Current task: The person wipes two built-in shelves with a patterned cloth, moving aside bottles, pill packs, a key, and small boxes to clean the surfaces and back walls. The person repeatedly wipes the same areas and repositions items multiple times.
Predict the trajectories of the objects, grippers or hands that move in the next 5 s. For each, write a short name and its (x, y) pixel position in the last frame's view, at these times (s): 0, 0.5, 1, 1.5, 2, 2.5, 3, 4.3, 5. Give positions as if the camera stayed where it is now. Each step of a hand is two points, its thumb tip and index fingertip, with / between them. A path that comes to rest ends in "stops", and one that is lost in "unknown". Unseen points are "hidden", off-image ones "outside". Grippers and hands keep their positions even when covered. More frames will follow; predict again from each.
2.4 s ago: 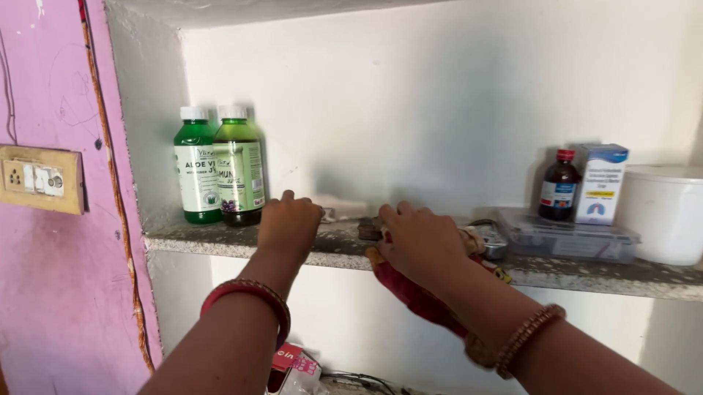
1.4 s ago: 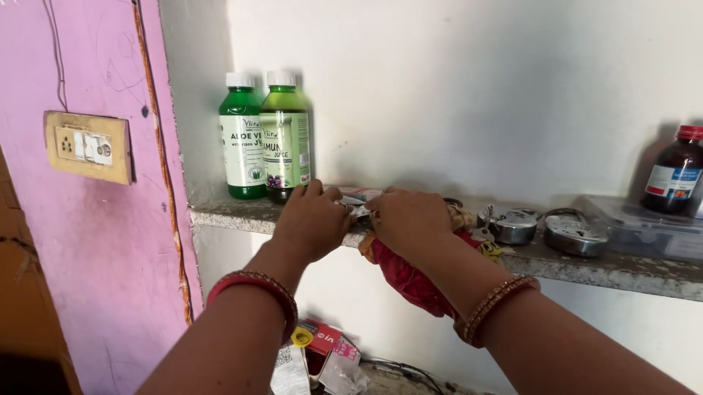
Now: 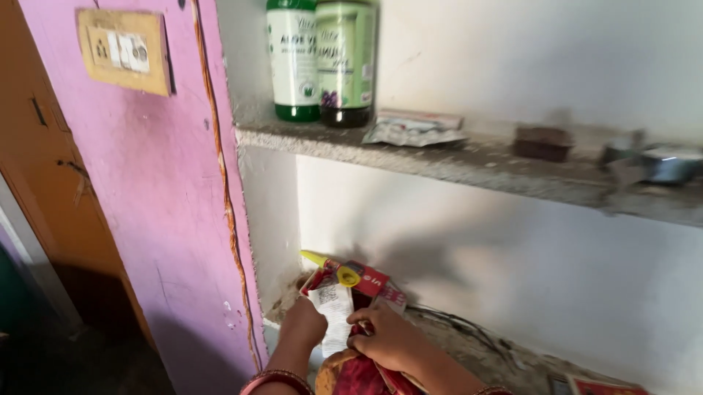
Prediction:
red patterned cloth: (357, 376) outside (375, 336) (443, 325) (497, 339) (559, 366) outside (625, 215) (617, 224)
white paper slip: (333, 316) (323, 311) (316, 270) (423, 231) (454, 248) (503, 275) (584, 105) (544, 156) (529, 141)
rusty brown padlock: (542, 143) (542, 143) (542, 143) (542, 143) (542, 143) (542, 143) (542, 143) hidden (548, 127)
left hand: (313, 316)/(304, 305) (324, 331)/(315, 337) (316, 272)/(322, 273) (396, 254)/(412, 206) (458, 235)/(462, 242) (519, 242)/(503, 245) (569, 113)/(593, 95) (506, 147)/(526, 136) (500, 148)/(507, 139)
right hand: (354, 342)/(353, 322) (334, 348)/(333, 338) (369, 261)/(370, 259) (438, 257)/(448, 222) (489, 245)/(492, 224) (529, 257)/(523, 217) outside (593, 155)/(595, 142) (578, 146)/(588, 131)

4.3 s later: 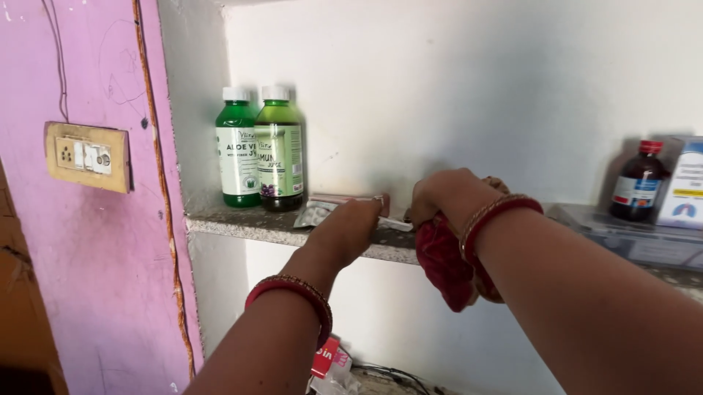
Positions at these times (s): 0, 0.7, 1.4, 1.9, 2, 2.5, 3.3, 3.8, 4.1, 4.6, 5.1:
red patterned cloth: (450, 261) (452, 268) (469, 277) (456, 284) (455, 283) (455, 278) (461, 311) (496, 325) outside outside outside
white paper slip: (393, 223) (390, 212) (407, 235) hidden hidden hidden (395, 224) stops
rusty brown padlock: hidden (413, 201) (412, 223) (405, 223) (405, 223) (411, 222) (419, 222) stops
left hand: (365, 218)/(380, 209) (368, 217)/(373, 211) (389, 233)/(395, 227) (404, 229)/(406, 214) (400, 231)/(407, 215) (395, 240)/(392, 210) (425, 311)/(419, 264) (502, 350)/(491, 311) (508, 383)/(510, 367) outside outside
right hand: (422, 221)/(431, 212) (418, 215)/(430, 204) (425, 237)/(425, 227) (416, 234)/(422, 217) (417, 234)/(423, 217) (406, 242)/(410, 227) (443, 321)/(443, 280) (500, 361)/(496, 309) outside/(530, 350) outside outside

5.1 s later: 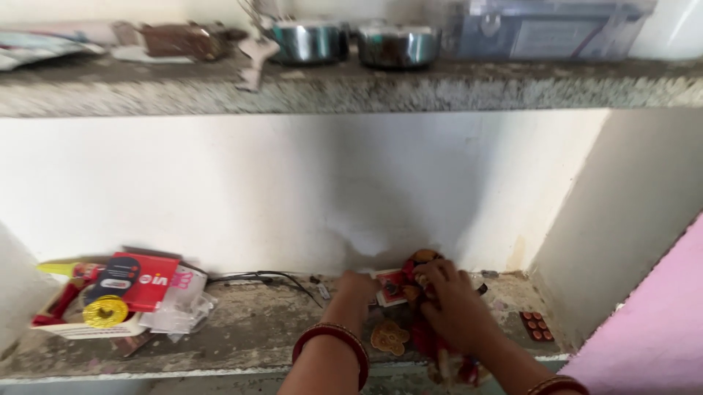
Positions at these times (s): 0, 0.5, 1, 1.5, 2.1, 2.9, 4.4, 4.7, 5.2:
red patterned cloth: (426, 318) (402, 265) outside outside outside outside (503, 317) (366, 318) outside
red card with yellow lettering: (391, 286) (373, 306) (303, 385) (212, 341) (255, 313) (236, 298) (284, 334) hidden hidden
long black printed card: hidden hidden hidden (303, 336) (283, 254) (284, 277) (343, 271) (293, 333) (342, 296)
left hand: (386, 274)/(371, 286) (386, 247)/(385, 240) (282, 292)/(294, 266) (194, 263)/(216, 242) (265, 242)/(229, 225) (255, 226)/(249, 207) (312, 267)/(300, 256) (327, 242)/(319, 265) (320, 261)/(312, 270)
right hand: (426, 307)/(422, 272) (402, 293)/(399, 239) outside/(416, 266) (383, 331)/(356, 240) (306, 303)/(324, 232) (289, 323)/(314, 288) (376, 232)/(384, 188) (270, 365)/(250, 293) (430, 289)/(445, 237)

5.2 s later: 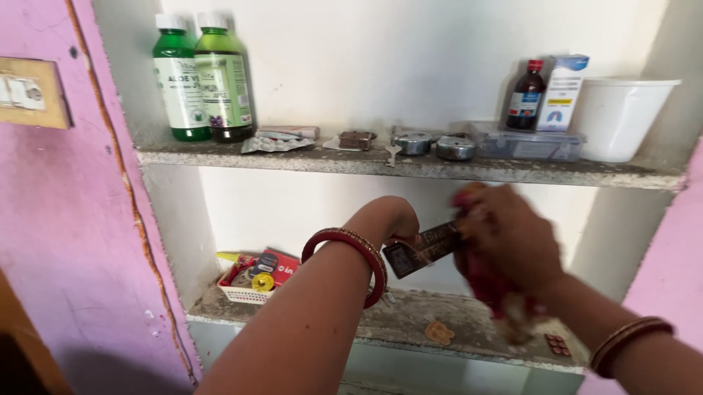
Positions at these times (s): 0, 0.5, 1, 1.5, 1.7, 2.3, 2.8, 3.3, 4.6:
red patterned cloth: (497, 280) (441, 287) (527, 212) (504, 169) (491, 161) (459, 126) (474, 125) (482, 110) (455, 162)
red card with yellow lettering: hidden hidden (326, 117) (387, 54) (388, 62) (367, 49) (413, 85) (412, 108) (403, 118)
long black printed card: (428, 246) (425, 222) (419, 148) (422, 79) (413, 65) (373, 63) (435, 101) (442, 111) hidden
left hand: (412, 242)/(407, 248) (426, 196)/(413, 208) (386, 125)/(389, 123) (424, 6)/outside (382, 2)/(382, 30) (345, 32)/(341, 45) (401, 80)/(398, 62) (386, 105)/(393, 100) (391, 132)/(370, 87)
right hand: (466, 221)/(471, 210) (431, 216)/(436, 196) (441, 134)/(430, 110) (444, 75)/(446, 76) (427, 68)/(434, 70) (394, 44)/(397, 62) (435, 82)/(431, 76) (450, 67)/(449, 50) (416, 111)/(418, 100)

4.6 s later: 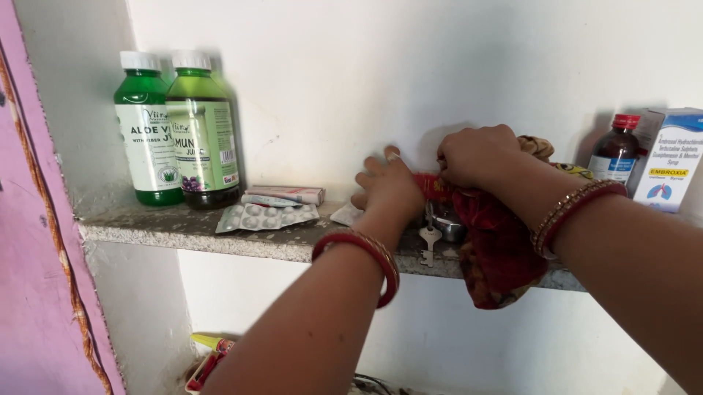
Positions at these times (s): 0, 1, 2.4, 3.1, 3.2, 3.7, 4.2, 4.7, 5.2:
red patterned cloth: (497, 244) (493, 248) outside outside outside outside outside outside outside
red card with yellow lettering: (431, 187) (418, 192) (422, 218) hidden hidden hidden hidden hidden hidden
left hand: (414, 203)/(389, 148) (394, 201)/(366, 162) (436, 381)/(452, 378) outside/(533, 361) outside/(518, 358) outside/(517, 381) outside outside outside
right hand: (446, 177)/(447, 164) (440, 163)/(445, 158) (416, 308)/(414, 300) (530, 389)/(537, 352) (532, 378)/(549, 358) (543, 394)/(542, 389) outside outside outside

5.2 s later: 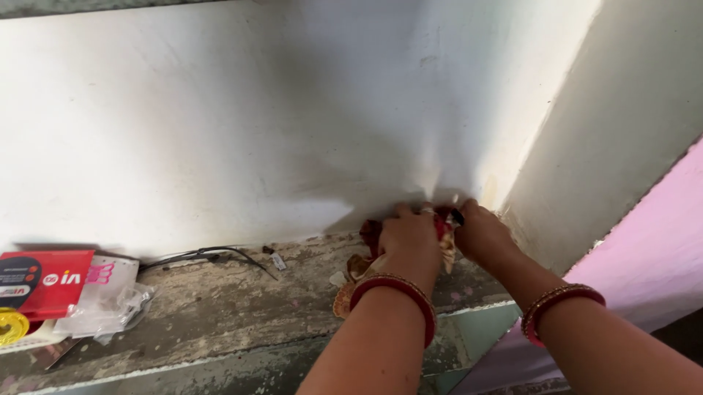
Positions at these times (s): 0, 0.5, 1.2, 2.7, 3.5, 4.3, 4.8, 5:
red patterned cloth: (406, 241) (416, 250) (446, 266) (452, 264) (452, 289) (419, 246) (380, 247) (349, 281)
small red pill blister pack: (501, 276) (501, 276) (501, 276) hidden hidden (368, 216) hidden hidden
small curved black strip: (456, 217) (474, 211) hidden hidden hidden hidden hidden hidden
left hand: (420, 249)/(415, 204) (474, 263)/(450, 214) (450, 235)/(436, 210) (443, 252)/(435, 238) (444, 203)/(445, 207) (363, 203)/(376, 205) (344, 159)/(370, 168) (345, 158)/(366, 170)
right hand: (461, 229)/(466, 213) (474, 219)/(463, 209) (456, 208)/(448, 200) (472, 256)/(470, 231) (454, 202)/(449, 201) (425, 224)/(437, 197) (350, 198)/(390, 145) (303, 221)/(328, 157)

